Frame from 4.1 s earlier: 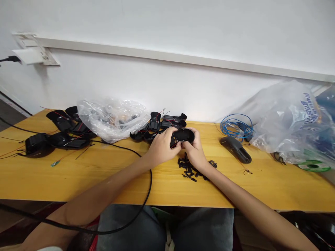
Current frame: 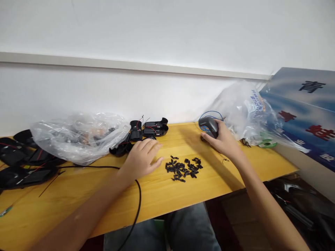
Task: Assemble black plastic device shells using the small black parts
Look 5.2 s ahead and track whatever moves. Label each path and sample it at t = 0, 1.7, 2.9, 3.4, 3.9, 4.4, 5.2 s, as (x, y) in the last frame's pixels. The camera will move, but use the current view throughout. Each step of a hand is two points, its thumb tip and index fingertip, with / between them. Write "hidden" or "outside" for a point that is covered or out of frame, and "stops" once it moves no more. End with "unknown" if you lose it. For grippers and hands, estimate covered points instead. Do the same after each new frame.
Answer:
black plastic shell with wires: hidden (159, 160) (153, 142) (149, 142) (152, 143) (153, 145) (154, 149)
small black plastic part: hidden hidden hidden hidden (172, 155) (165, 144) (162, 145)
left hand: (162, 156)/(164, 145) (162, 168)/(159, 159) (151, 138)/(161, 141) (151, 136)/(155, 140) (155, 140)/(156, 144) (157, 143)/(155, 146) (159, 146)/(153, 147)

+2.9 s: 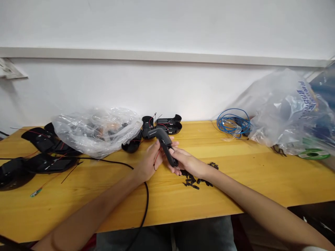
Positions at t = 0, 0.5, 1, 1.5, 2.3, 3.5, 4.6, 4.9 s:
black plastic shell with wires: (165, 143) (160, 141) (163, 143) (164, 145) (164, 149) (171, 156) stops
small black plastic part: hidden hidden (184, 157) (177, 144) (174, 146) hidden hidden hidden
left hand: (162, 138)/(173, 141) (162, 135)/(166, 139) (166, 139)/(167, 143) (169, 143)/(166, 145) (171, 146)/(164, 146) (176, 154)/(173, 141) (172, 167)/(171, 147) (170, 167)/(173, 147)
right hand: (168, 148)/(169, 160) (188, 155)/(184, 155) (187, 158)/(186, 159) (176, 147)/(175, 144) (174, 148)/(175, 145) (174, 160)/(169, 147) (177, 168)/(182, 146) (176, 168)/(181, 145)

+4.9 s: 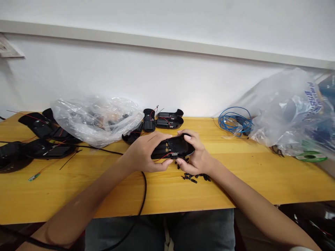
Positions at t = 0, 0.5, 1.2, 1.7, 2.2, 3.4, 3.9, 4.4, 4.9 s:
black plastic shell with wires: (173, 148) (175, 147) (174, 138) (174, 136) (175, 140) (225, 140) stops
black plastic shell with wires: (170, 123) (170, 123) (170, 123) (170, 123) (170, 123) (170, 119) (176, 118) (166, 127) (163, 129)
pile of small black parts: (194, 177) (194, 177) (194, 177) (194, 177) (194, 177) (194, 177) (194, 177) (194, 177) (189, 163)
left hand: (169, 159)/(174, 140) (174, 158)/(176, 142) (171, 144)/(170, 131) (171, 143)/(169, 133) (171, 148)/(173, 130) (169, 129)/(173, 126) (176, 128)/(177, 124) (168, 124)/(166, 122) (165, 123)/(162, 125)
right hand: (176, 161)/(183, 138) (180, 157)/(184, 139) (176, 142)/(177, 129) (176, 142)/(176, 128) (178, 147)/(177, 128) (212, 138)/(208, 134) (235, 121)/(235, 114) (204, 182)/(225, 167) (181, 164)/(198, 148)

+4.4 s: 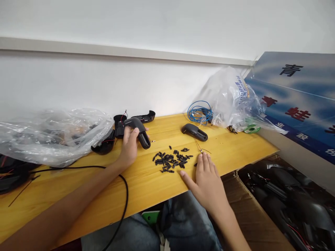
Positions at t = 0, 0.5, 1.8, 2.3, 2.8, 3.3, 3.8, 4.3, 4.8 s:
black plastic shell with wires: (138, 130) (134, 133) (127, 133) (131, 130) (133, 128) (137, 129) (138, 132) (142, 135) (143, 135)
pile of small black parts: (172, 160) (164, 158) (159, 165) (154, 160) (152, 160) (159, 154) stops
small black plastic part: hidden hidden hidden hidden hidden (156, 137) (154, 128) (153, 131) (151, 134)
left hand: (138, 127)/(138, 126) (135, 126)/(134, 129) (124, 123)/(132, 127) (130, 124)/(135, 126) (136, 125)/(140, 127) (139, 122)/(142, 131) (143, 128)/(141, 132) (148, 133)/(146, 130) (149, 133)/(146, 131)
right hand: (181, 171)/(198, 154) (157, 161)/(172, 143) (169, 196)/(141, 155) (150, 165)/(144, 163) (151, 163)/(148, 164) (156, 138)/(155, 138) (154, 130)/(155, 129) (153, 131)/(155, 130) (151, 135)/(154, 134)

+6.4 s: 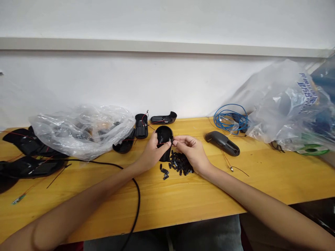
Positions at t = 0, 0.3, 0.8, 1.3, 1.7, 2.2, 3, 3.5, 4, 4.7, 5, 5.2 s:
black plastic shell with wires: (164, 142) (165, 146) (170, 148) (183, 134) (176, 141) (174, 146) (174, 150) (172, 152) (174, 152) (176, 147) (178, 148) (179, 148)
left hand: (171, 142)/(166, 137) (170, 145)/(169, 137) (176, 148)/(176, 133) (174, 141)/(167, 133) (176, 153)/(172, 135) (173, 157)/(170, 135) (171, 158)/(170, 140) (171, 160)/(171, 143) (173, 162)/(172, 145) (173, 158)/(174, 143) (175, 158)/(175, 146) (179, 156)/(176, 153)
right hand: (172, 141)/(173, 139) (172, 145)/(169, 135) (175, 152)/(174, 134) (188, 140)/(190, 125) (179, 152)/(185, 130) (176, 156)/(181, 135) (176, 161)/(179, 139) (178, 164)/(177, 144) (178, 165)/(181, 149) (178, 160)/(185, 136) (180, 157)/(186, 138) (184, 154)/(190, 142)

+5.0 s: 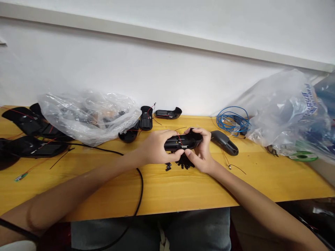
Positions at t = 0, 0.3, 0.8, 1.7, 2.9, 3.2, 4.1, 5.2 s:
black plastic shell with wires: (183, 142) (185, 142) (181, 133) (181, 135) (175, 137) (177, 133) (194, 130) hidden
left hand: (180, 151)/(180, 140) (184, 149)/(181, 146) (178, 142)/(176, 128) (179, 142)/(177, 138) (173, 146)/(175, 132) (178, 143)/(179, 128) (170, 143)/(174, 127) (158, 122)/(152, 111)
right hand: (186, 150)/(193, 132) (189, 148)/(196, 137) (183, 138)/(184, 125) (183, 140)/(184, 127) (179, 143)/(176, 131) (181, 137)/(175, 129) (200, 118)/(189, 130) unknown

